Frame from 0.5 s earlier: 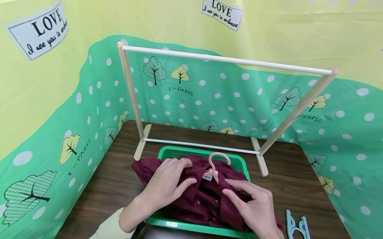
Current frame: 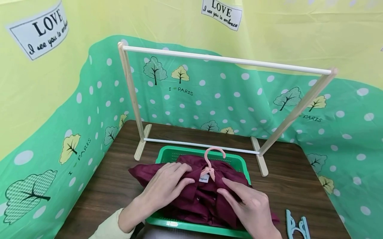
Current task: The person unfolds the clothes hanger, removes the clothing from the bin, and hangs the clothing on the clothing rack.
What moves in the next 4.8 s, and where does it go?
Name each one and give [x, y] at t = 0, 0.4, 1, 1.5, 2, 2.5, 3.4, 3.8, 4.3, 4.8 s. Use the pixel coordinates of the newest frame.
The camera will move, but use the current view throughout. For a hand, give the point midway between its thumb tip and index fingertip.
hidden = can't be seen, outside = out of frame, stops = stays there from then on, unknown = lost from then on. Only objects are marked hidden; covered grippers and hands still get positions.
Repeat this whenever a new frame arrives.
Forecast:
maroon button-up shirt: [201, 197] [201, 197] [203, 195] [202, 190] [196, 171] [184, 153] [174, 138] [175, 139] [172, 137] [172, 137]
pink clothes hanger: [210, 169] [209, 170] [217, 171] [207, 152] [189, 117] [172, 89] [158, 70] [160, 71] stops
left hand: [199, 178] [197, 177] [178, 174] [170, 162] [157, 140] [143, 117] [136, 101] [136, 99] [146, 116] [179, 171]
right hand: [226, 187] [227, 186] [233, 187] [252, 181] [267, 194] [255, 203] stops

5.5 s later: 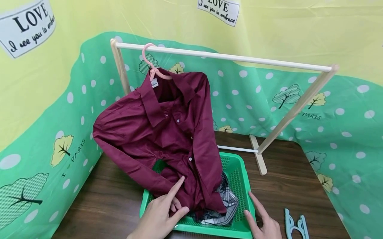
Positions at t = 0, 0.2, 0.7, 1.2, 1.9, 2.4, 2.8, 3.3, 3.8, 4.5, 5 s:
maroon button-up shirt: [168, 138] [168, 138] [168, 138] [169, 138] [170, 138] [166, 138] [161, 137] [154, 128] [143, 113] stops
left hand: [193, 194] [198, 192] [208, 196] [202, 197] [197, 190] [195, 180] [192, 174] [181, 148] [164, 119] [162, 126] [165, 134]

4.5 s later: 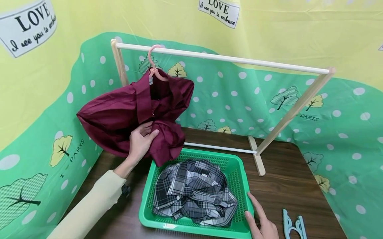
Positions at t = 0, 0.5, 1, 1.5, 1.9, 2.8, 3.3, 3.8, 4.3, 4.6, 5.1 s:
left hand: [161, 126] [165, 134] [166, 135] [178, 152] [184, 156] [169, 135] [157, 147] [152, 172] [155, 179] stops
right hand: [253, 203] [253, 203] [253, 203] [253, 202] [253, 202] [253, 203] [253, 202] [254, 202] [254, 203] [254, 203] [280, 205]

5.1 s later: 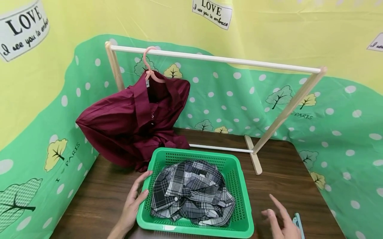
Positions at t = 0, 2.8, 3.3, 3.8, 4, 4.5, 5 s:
light blue folding hanger: [297, 224] hidden hidden hidden [269, 203] [247, 193] [229, 184]
left hand: [153, 181] [153, 181] [153, 181] [154, 181] [154, 181] [160, 176] [189, 172]

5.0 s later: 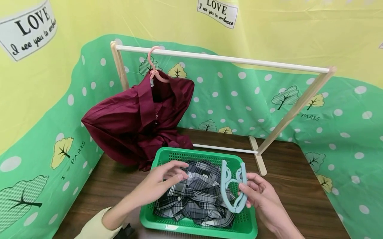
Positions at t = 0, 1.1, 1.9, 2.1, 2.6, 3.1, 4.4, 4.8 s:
light blue folding hanger: [233, 186] [207, 185] [207, 184] [207, 183] [206, 178] [204, 175] [203, 175] [208, 179]
left hand: [192, 172] [203, 169] [183, 172] [181, 176] [179, 183] [183, 186] [189, 185] [193, 186]
right hand: [246, 182] [227, 182] [239, 182] [241, 183] [244, 184] [239, 191] [239, 184] [239, 178]

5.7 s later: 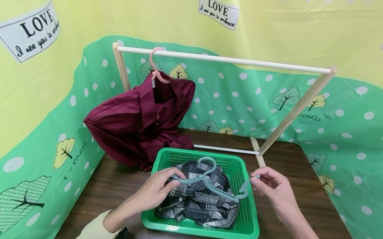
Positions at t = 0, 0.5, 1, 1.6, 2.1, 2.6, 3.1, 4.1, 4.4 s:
light blue folding hanger: [204, 177] [197, 167] [197, 166] [210, 179] [214, 181] [215, 182] [216, 182] [229, 181] [230, 183]
left hand: [188, 182] [183, 173] [182, 174] [194, 184] [199, 186] [196, 184] [192, 181] [173, 168] [176, 169]
right hand: [258, 179] [275, 189] [268, 195] [256, 186] [233, 188] [230, 191] [231, 192] [244, 191] [248, 191]

